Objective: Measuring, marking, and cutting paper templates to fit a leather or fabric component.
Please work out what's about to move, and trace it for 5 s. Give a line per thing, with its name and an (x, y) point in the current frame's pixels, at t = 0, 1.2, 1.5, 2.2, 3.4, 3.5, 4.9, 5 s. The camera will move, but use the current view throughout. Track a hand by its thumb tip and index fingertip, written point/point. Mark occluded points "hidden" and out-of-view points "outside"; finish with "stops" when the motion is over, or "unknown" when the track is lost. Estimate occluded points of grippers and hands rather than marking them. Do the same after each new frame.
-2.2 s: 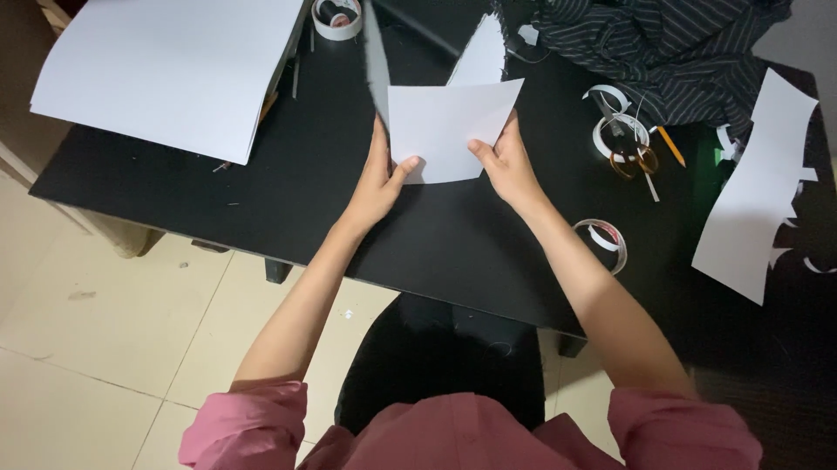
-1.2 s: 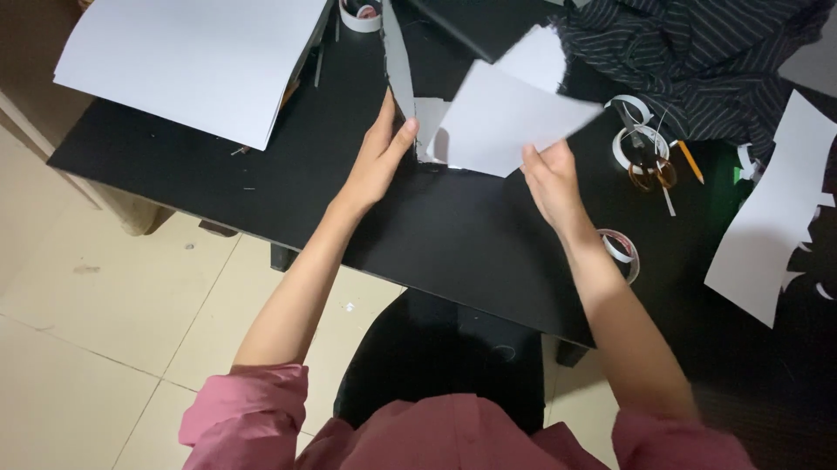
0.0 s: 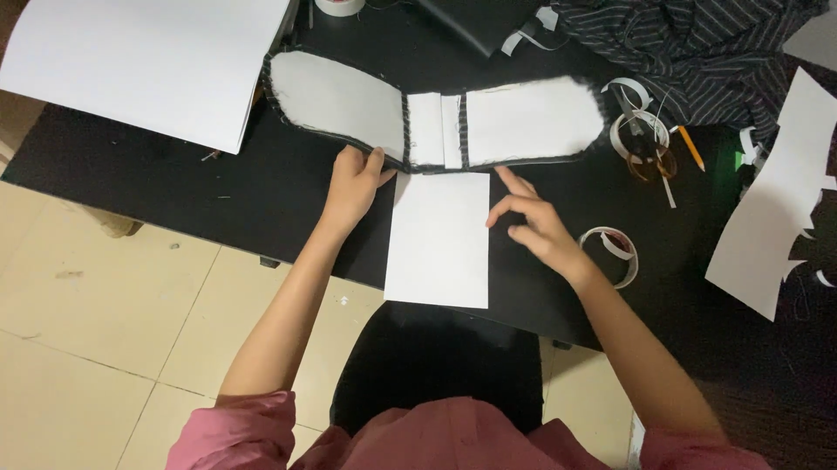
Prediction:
white-lined striped fabric cover: (435, 128) (446, 133) (449, 132) (457, 130) (502, 108) (460, 133) (452, 142) (451, 142)
left hand: (373, 158)/(364, 140) (401, 147)/(404, 162) (406, 148)/(404, 165) (424, 147)/(422, 169) (453, 161)/(442, 133) (433, 150)/(431, 140) (413, 144)/(407, 172) (413, 144)/(406, 172)
right hand: (511, 231)/(487, 223) (502, 146)/(492, 134) (495, 145)/(506, 123) (501, 134)/(487, 164) (488, 148)/(479, 159) (505, 137)/(501, 145) (496, 132)/(481, 137) (494, 131)/(481, 137)

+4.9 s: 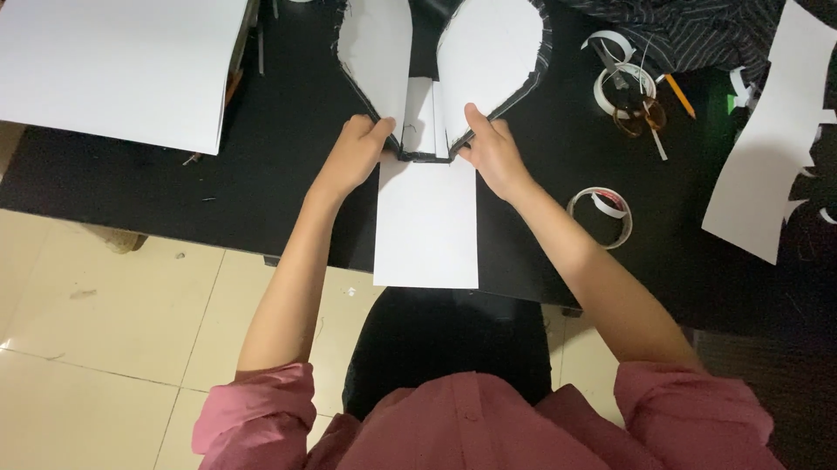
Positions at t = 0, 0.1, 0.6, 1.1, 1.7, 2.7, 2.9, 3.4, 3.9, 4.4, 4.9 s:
small white rectangular paper card: (428, 222) (428, 222) (428, 222) (428, 222) (428, 222) (437, 211) (438, 199) outside outside outside outside
white-lined striped fabric cover: (425, 115) (424, 115) (424, 115) (423, 110) (412, 74) outside stops
orange-handled scissors: (629, 97) (629, 97) (629, 97) (629, 97) (629, 97) (629, 84) (638, 93) (685, 44) (639, 31) (562, 73) (524, 101)
left hand: (388, 123)/(384, 152) (387, 122)/(383, 152) (393, 123)/(385, 149) (391, 124)/(384, 152) (367, 87)/(357, 119) (411, 202)/(400, 145) (398, 171)/(395, 154) (489, 82)/(467, 65) (492, 88)/(488, 89) (434, 47)/(433, 53) (444, 59)/(443, 66)
right hand: (466, 99)/(454, 107) (465, 98)/(453, 107) (459, 105)/(455, 112) (454, 99)/(452, 107) (471, 62)/(461, 69) (621, 124)/(643, 117) (646, 125)/(667, 109) (618, 74)/(612, 69) (563, 68)/(573, 75) (543, 100)/(527, 135) (500, 129)/(511, 155)

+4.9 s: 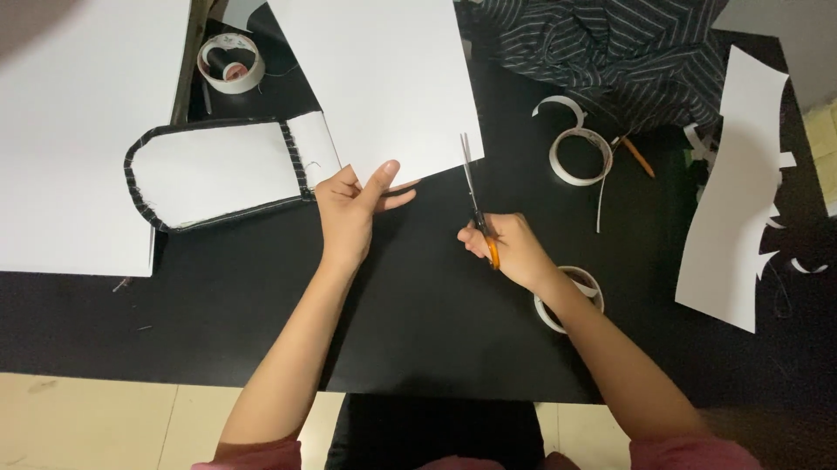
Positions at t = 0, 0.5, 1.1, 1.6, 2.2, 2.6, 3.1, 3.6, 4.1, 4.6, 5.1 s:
small white rectangular paper card: (386, 76) (389, 79) (390, 81) (391, 81) (391, 81) (391, 80) (390, 80) (390, 80) (421, 89) (431, 94) (431, 95)
orange-handled scissors: (477, 209) (479, 208) (479, 207) (479, 207) (477, 205) (477, 203) (476, 203) (477, 204) (490, 198) stops
left hand: (389, 168)/(389, 173) (391, 171)/(391, 174) (392, 172)/(392, 174) (391, 172)/(391, 173) (392, 172)/(392, 174) (392, 172)/(392, 175) (391, 173)/(392, 173) (391, 173)/(391, 175) (406, 184)/(405, 184) (413, 190)/(413, 191) (415, 191)/(415, 191)
right hand: (459, 227)/(473, 252) (457, 224)/(472, 251) (457, 223)/(474, 253) (455, 223)/(474, 253) (458, 225)/(482, 255) (456, 226)/(484, 258) (455, 226)/(484, 258) (458, 226)/(483, 260) (464, 212)/(486, 256) stops

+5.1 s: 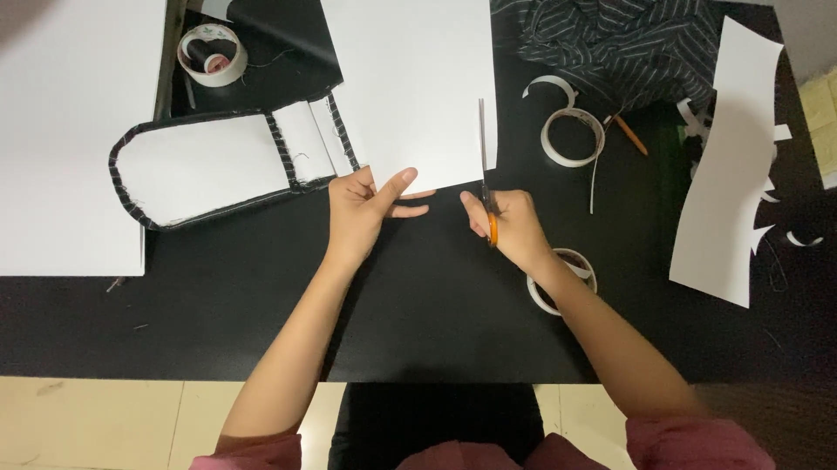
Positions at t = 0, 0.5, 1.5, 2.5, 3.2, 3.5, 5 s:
small white rectangular paper card: (416, 78) (415, 79) (416, 81) (447, 94) (445, 93) (445, 93) (431, 107)
orange-handled scissors: (485, 180) (484, 178) (485, 179) (502, 169) (500, 167) (499, 167) (491, 167)
left hand: (405, 178)/(405, 178) (404, 179)/(404, 178) (405, 179)/(406, 177) (434, 188)/(435, 179) (434, 188)/(434, 180) (434, 190)/(435, 183) (423, 186)/(413, 212)
right hand: (460, 193)/(478, 237) (460, 192)/(481, 237) (458, 194)/(479, 242) (471, 194)/(483, 229) (479, 199)/(488, 230) (480, 202)/(489, 231) (465, 210)/(480, 237)

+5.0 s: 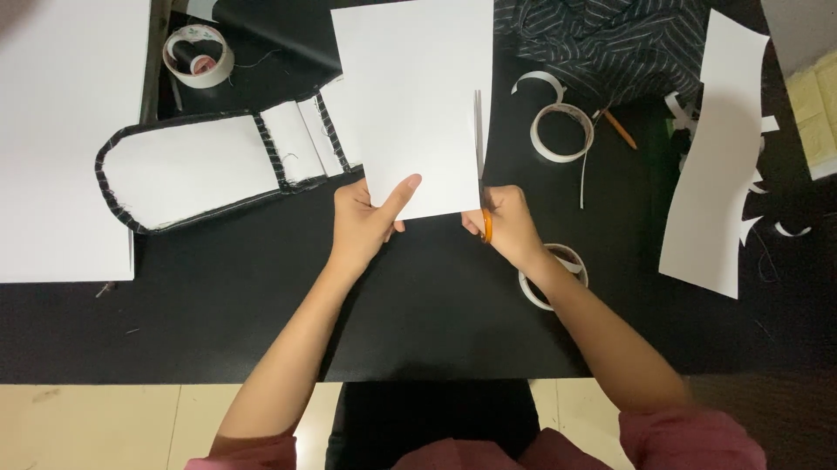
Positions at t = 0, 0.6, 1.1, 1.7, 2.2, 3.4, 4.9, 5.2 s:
small white rectangular paper card: (418, 104) (419, 106) (419, 107) (444, 127) (449, 131) (465, 143) (373, 109) (318, 124)
orange-handled scissors: (481, 163) (480, 164) (482, 165) (497, 153) (500, 154) (515, 147) (602, 119) (545, 166)
left hand: (413, 184)/(404, 210) (413, 183)/(403, 210) (413, 184)/(405, 208) (426, 197)/(413, 220) (429, 199)/(414, 222) (438, 210)/(420, 232) (402, 180)/(405, 210) (375, 186)/(394, 208)
right hand: (456, 207)/(471, 234) (460, 207)/(474, 233) (465, 210)/(475, 234) (460, 193)/(488, 222) (461, 186)/(484, 219) (474, 176)/(490, 212) (562, 121)/(535, 173) (501, 179)/(498, 225)

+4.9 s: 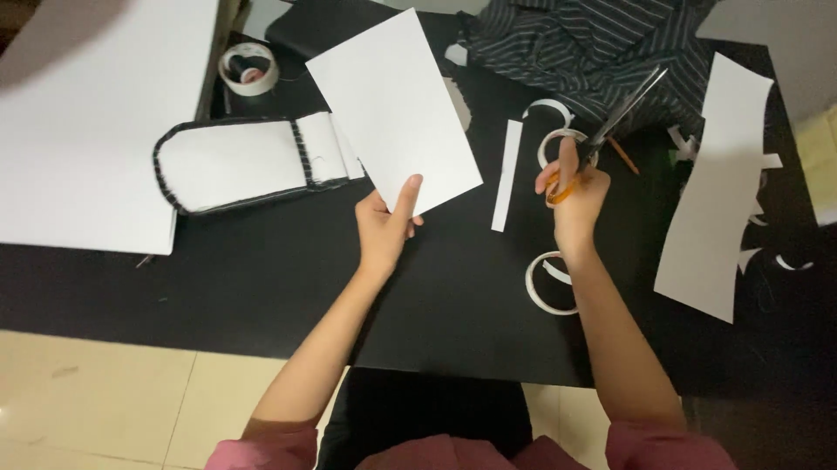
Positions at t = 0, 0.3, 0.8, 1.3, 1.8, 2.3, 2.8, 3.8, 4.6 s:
small white rectangular paper card: (395, 115) (347, 124) (317, 130) (309, 198) (380, 271) (406, 297) (402, 301) (420, 303) (423, 295)
orange-handled scissors: (599, 138) (545, 175) (492, 203) (479, 222) stops
green plastic ruler: hidden hidden hidden hidden (663, 175) (658, 217) (756, 242) (459, 285) (450, 278)
tape roll with red-printed core: (555, 283) (555, 283) (555, 283) (555, 283) (555, 283) (555, 283) (555, 283) (555, 283) (593, 275)
long wavy white paper offcut: (717, 188) (717, 188) (717, 188) (717, 188) (769, 204) (726, 228) stops
left hand: (416, 180)/(416, 208) (392, 183)/(407, 205) (374, 181)/(388, 198) (383, 190)/(391, 198) (435, 264)/(459, 272) (487, 353)/(515, 364) (450, 363)/(437, 311) (422, 329)/(426, 283) (421, 323)/(426, 276)
right hand: (564, 139)/(538, 185) (505, 186)/(500, 229) (476, 224)/(498, 235) (498, 254)/(510, 207) (641, 195)/(683, 197) (634, 196)/(680, 191) (787, 276)/(819, 307) (491, 305)/(491, 274) (504, 300)/(523, 251)

